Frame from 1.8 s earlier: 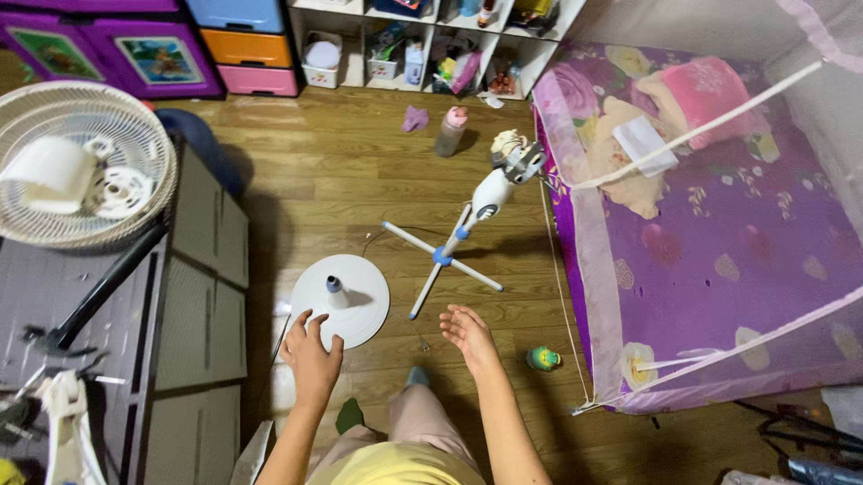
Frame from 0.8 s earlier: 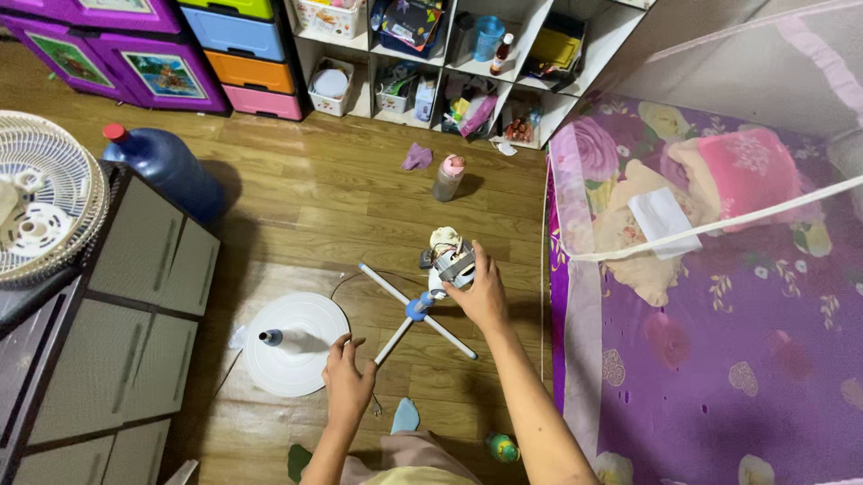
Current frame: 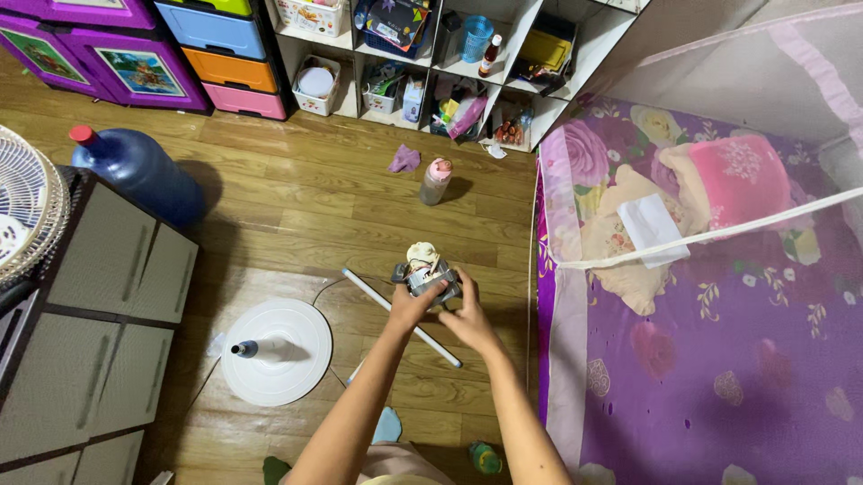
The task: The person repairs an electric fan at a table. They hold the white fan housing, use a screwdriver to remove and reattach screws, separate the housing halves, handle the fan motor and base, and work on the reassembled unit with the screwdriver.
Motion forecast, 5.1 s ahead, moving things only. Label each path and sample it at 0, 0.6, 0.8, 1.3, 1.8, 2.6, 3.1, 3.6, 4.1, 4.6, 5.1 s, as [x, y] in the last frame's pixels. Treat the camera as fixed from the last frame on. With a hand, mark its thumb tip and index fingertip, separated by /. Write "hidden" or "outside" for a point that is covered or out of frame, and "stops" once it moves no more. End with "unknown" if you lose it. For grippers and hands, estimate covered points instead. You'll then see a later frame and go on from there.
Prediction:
white stand fan with exposed motor and cross base: [426, 283] [427, 305] [424, 318] [391, 374] [329, 456] outside outside outside outside outside outside
left hand: [442, 284]/[426, 271] [449, 309]/[430, 297] [445, 328]/[426, 313] [396, 420]/[382, 394] outside outside outside outside outside outside outside
right hand: [443, 314]/[461, 268] [462, 292]/[448, 296] [457, 308]/[443, 309] [422, 380]/[409, 381] outside outside outside outside outside outside outside

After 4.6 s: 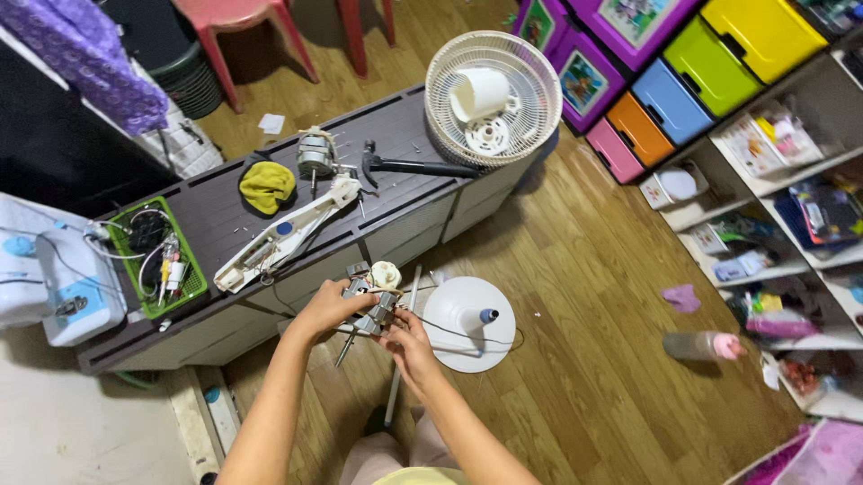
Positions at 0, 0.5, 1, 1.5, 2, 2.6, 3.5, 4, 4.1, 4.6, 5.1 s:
white stand fan with exposed motor and cross base: [378, 307] [389, 285] [394, 302] [336, 323] [275, 314] [282, 299] [283, 290] [375, 323] [385, 325] [400, 346] [384, 340]
left hand: [371, 301]/[360, 300] [397, 278]/[350, 260] [384, 293]/[339, 273] [310, 316]/[264, 293] [247, 299]/[200, 278] [252, 246]/[216, 235] [261, 272]/[236, 239] [363, 343]/[343, 282] [374, 348]/[357, 288] [375, 372]/[384, 309] [340, 370]/[347, 309]
right hand: [392, 331]/[391, 309] [409, 317]/[398, 288] [405, 328]/[409, 297] [348, 350]/[350, 305] [295, 341]/[299, 309] [287, 314]/[286, 277] [284, 322]/[298, 282] [368, 347]/[382, 321] [378, 351]/[390, 321] [385, 367]/[395, 338] [383, 373]/[381, 342]

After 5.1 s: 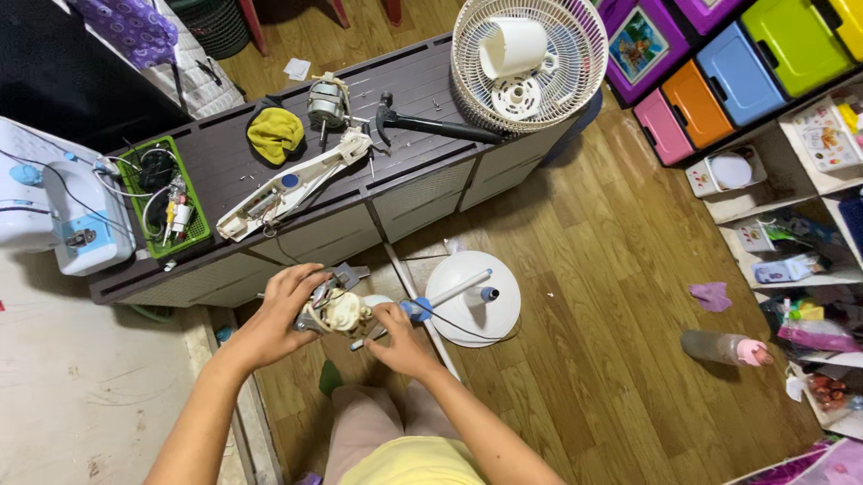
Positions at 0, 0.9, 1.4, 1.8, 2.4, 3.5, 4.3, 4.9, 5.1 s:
white stand fan with exposed motor and cross base: [369, 311] [288, 325] [299, 310] [330, 287] [343, 298] [367, 216] [363, 183] [349, 151] [332, 129]
left hand: [316, 338]/[327, 276] [205, 377]/[207, 314] [236, 334]/[226, 274] [303, 300]/[294, 240] [331, 308]/[321, 248] [366, 191]/[341, 147] [357, 102]/[325, 85] [342, 76]/[314, 55] [331, 81]/[303, 58]
right hand: [368, 344]/[370, 311] [288, 367]/[273, 338] [289, 358]/[297, 315] [328, 314]/[349, 284] [349, 320]/[361, 295] [352, 238]/[373, 212] [357, 172]/[368, 161] [361, 146]/[360, 138] [373, 141]/[374, 150]

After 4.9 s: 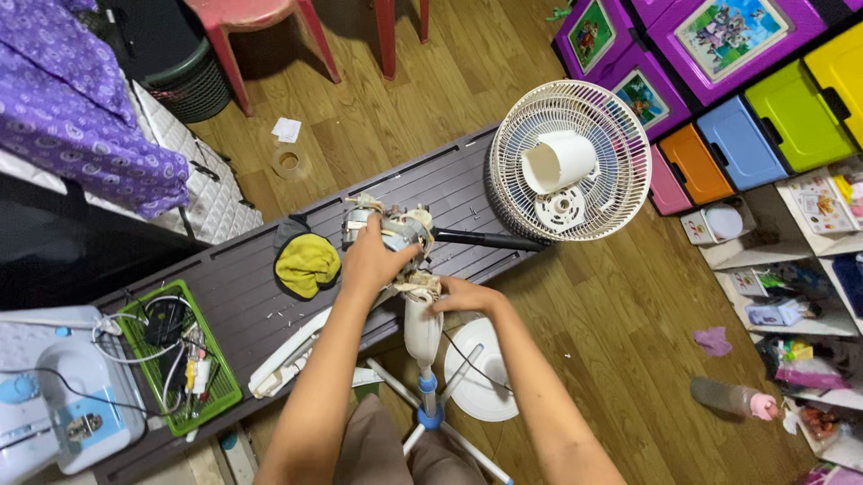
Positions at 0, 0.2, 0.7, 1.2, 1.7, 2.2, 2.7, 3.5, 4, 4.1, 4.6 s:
white stand fan with exposed motor and cross base: [422, 321] [417, 322] [414, 306] [414, 302] [416, 324] [416, 328] [417, 327] [418, 326] [415, 322] stops
black-handled screwdriver: hidden hidden hidden [438, 279] [483, 349] [450, 366] [425, 350] [416, 342] [423, 329] [422, 326] [428, 323]
left hand: [417, 249]/[377, 217] [412, 264]/[370, 229] [402, 263]/[360, 230] [407, 258]/[365, 224] [412, 260]/[363, 232] [412, 261]/[361, 233] [411, 261]/[359, 233] [409, 262]/[362, 237] [409, 268]/[372, 235] [409, 268]/[373, 234] [413, 267]/[378, 227]
right hand: [430, 308]/[420, 286] [431, 285]/[427, 286] [410, 283]/[419, 272] [434, 282]/[443, 277] [460, 342]/[464, 334] [443, 371]/[435, 360] [429, 350]/[416, 358] [423, 342]/[408, 354] [428, 328]/[414, 341] [426, 327]/[412, 344] [424, 327]/[427, 340]

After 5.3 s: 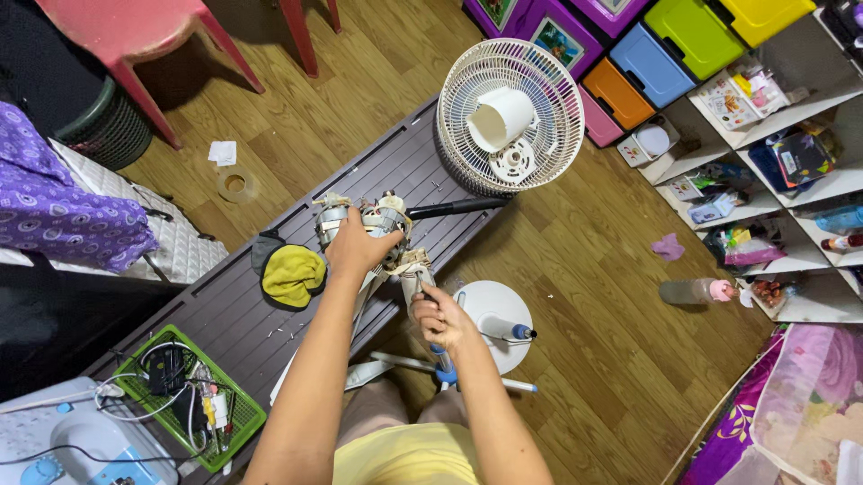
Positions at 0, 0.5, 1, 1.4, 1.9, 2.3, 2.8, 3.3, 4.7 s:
right hand: [423, 283]/[425, 298] [412, 305]/[415, 312] [446, 283]/[451, 288] [435, 293]/[428, 307] [430, 301]/[428, 312] [431, 301]/[425, 312] [426, 301]/[418, 312] [434, 301]/[429, 311] [430, 299]/[422, 306]

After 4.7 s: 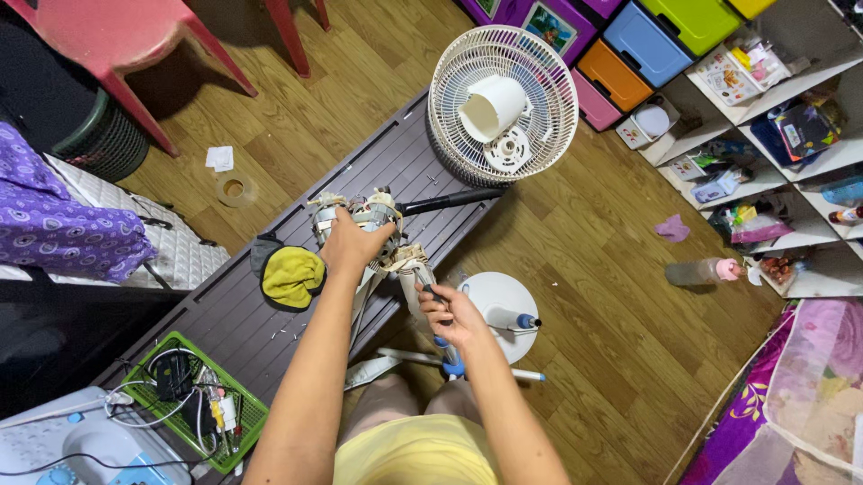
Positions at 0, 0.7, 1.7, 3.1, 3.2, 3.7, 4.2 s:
right hand: [427, 293]/[420, 300] [422, 291]/[416, 297] [436, 295]/[426, 301] [431, 298]/[418, 305] [427, 299]/[414, 306] [437, 295]/[426, 303] [433, 299]/[438, 300]

